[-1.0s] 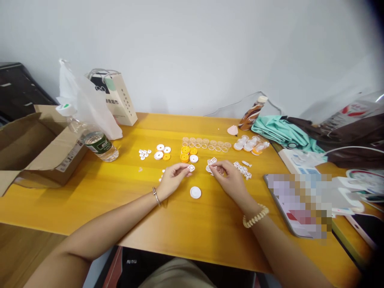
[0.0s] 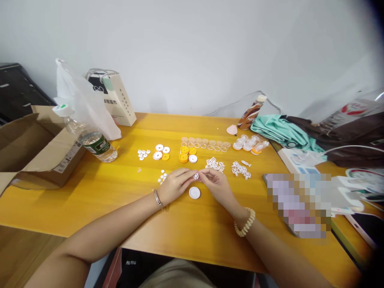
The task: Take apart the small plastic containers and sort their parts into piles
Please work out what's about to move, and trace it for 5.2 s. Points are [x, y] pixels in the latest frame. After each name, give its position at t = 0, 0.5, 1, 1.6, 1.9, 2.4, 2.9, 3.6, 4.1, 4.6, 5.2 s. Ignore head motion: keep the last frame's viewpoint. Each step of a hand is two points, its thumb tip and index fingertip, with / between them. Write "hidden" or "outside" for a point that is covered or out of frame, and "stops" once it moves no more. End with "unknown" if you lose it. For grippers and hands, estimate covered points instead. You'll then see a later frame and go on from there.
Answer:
small white plastic insert: [196, 176] [199, 179] [197, 179] [195, 174] [194, 176] [194, 175] [195, 174] [197, 180] [179, 158] [188, 168] [189, 171]
left hand: [193, 179]/[199, 173] [192, 181]/[199, 176] [193, 183]/[199, 175] [192, 175]/[194, 171] [191, 173]/[194, 176] [192, 172]/[194, 176] [192, 174]/[195, 176] [192, 182]/[194, 182] [176, 162]/[178, 162] [183, 172]/[186, 170] [185, 174]/[188, 173]
right hand: [198, 175]/[197, 176] [198, 177]/[199, 178] [199, 175]/[200, 179] [198, 175]/[198, 174] [198, 176]/[198, 178] [198, 174]/[198, 174] [195, 178]/[198, 176] [197, 180]/[201, 177] [219, 162]/[221, 162] [212, 168]/[210, 166] [207, 170]/[213, 155]

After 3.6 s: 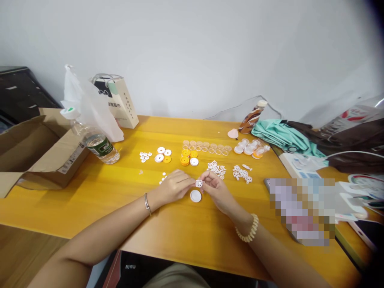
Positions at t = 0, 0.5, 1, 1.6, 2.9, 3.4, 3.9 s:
small white plastic insert: [199, 183] [181, 160] [189, 171] [191, 174] [193, 173] [204, 172] [242, 166]
left hand: [193, 185]/[195, 185] [177, 165]/[180, 164] [184, 175]/[187, 173] [186, 177]/[190, 176] [191, 180]/[193, 179] [194, 183]/[199, 177] [193, 184]/[198, 179]
right hand: [199, 183]/[202, 181] [220, 166]/[222, 165] [213, 171]/[212, 169] [209, 173]/[215, 159] [198, 178]/[196, 168] [206, 173]/[209, 171] [243, 164]/[243, 165]

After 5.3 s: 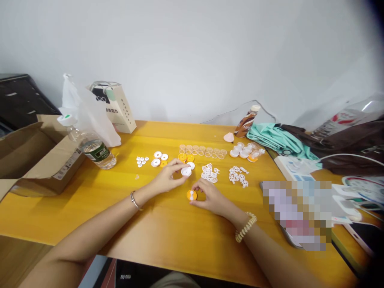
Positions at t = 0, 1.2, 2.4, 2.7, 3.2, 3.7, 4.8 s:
white plastic disc: [187, 170] [189, 157] stops
left hand: [186, 176]/[191, 165] [189, 196]/[194, 196] [170, 181]/[171, 183] [164, 180]/[165, 182] [167, 175]/[170, 177] [192, 199]/[195, 199] [191, 196]/[194, 196]

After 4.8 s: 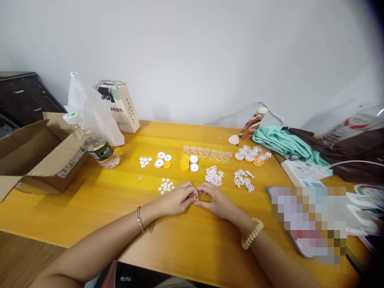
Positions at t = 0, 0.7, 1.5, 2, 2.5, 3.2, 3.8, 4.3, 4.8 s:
orange plastic disc: [197, 196] [198, 196] [195, 196] [199, 194] [170, 157] stops
left hand: [195, 199]/[198, 199] [194, 198]/[197, 201] [170, 181]/[170, 183] [191, 196]/[195, 198] [168, 160]/[168, 161] [195, 195]/[198, 193] [194, 196]/[195, 198] [194, 197]/[196, 198] [194, 199]/[196, 198]
right hand: [195, 203]/[196, 197] [195, 204]/[195, 195] [196, 202]/[195, 195] [197, 199]/[197, 192] [203, 188]/[199, 182] [215, 178]/[212, 177] [231, 173]/[230, 172] [197, 199]/[197, 198] [199, 201]/[198, 200]

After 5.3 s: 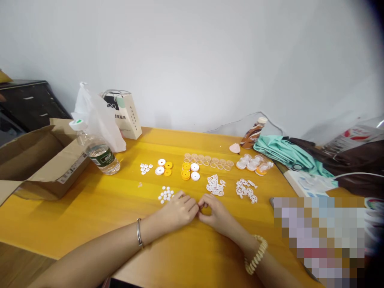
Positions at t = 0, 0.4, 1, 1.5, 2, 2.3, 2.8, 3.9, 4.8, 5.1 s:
small white round plug: hidden hidden hidden hidden [196, 207] [196, 208] [137, 170] [141, 167] hidden hidden
clear container with orange base: [263, 169] [263, 169] [263, 169] [263, 169] [263, 169] [263, 169] [263, 169] [263, 169] [257, 171] [209, 203]
left hand: [194, 209]/[193, 209] [194, 209]/[194, 210] [194, 208]/[193, 208] [194, 208]/[194, 207] [194, 206]/[194, 206] [194, 206]/[194, 206] [136, 169]/[135, 170] [138, 167]/[138, 169] [139, 184]/[140, 185] [174, 203]/[176, 193]
right hand: [201, 212]/[201, 211] [201, 212]/[200, 210] [200, 210]/[200, 209] [200, 210]/[199, 208] [199, 209]/[198, 207] [198, 209]/[197, 207] [200, 201]/[198, 195] [264, 168]/[264, 166] [254, 171]/[259, 165] [212, 202]/[212, 189]

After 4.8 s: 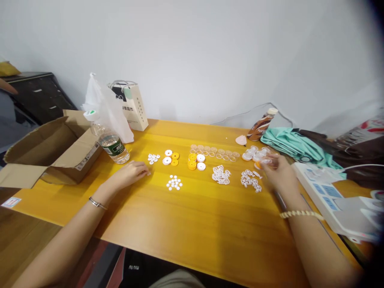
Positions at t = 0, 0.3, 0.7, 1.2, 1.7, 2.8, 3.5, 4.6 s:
clear container with orange base: [264, 162] [216, 191] [205, 194] [206, 195] [205, 194] [205, 198] stops
left hand: [148, 172]/[149, 173] [183, 189]/[184, 181] [209, 200]/[204, 193] [206, 201]/[202, 195] [203, 201]/[199, 195] [204, 204]/[201, 196] [205, 205]/[201, 197] [205, 207]/[203, 195]
right hand: [260, 162]/[266, 156] [218, 189]/[218, 178] [208, 196]/[211, 183] [199, 195]/[212, 199] [199, 194]/[208, 201] [203, 201]/[204, 187] [202, 199]/[205, 191] [203, 206]/[204, 194]

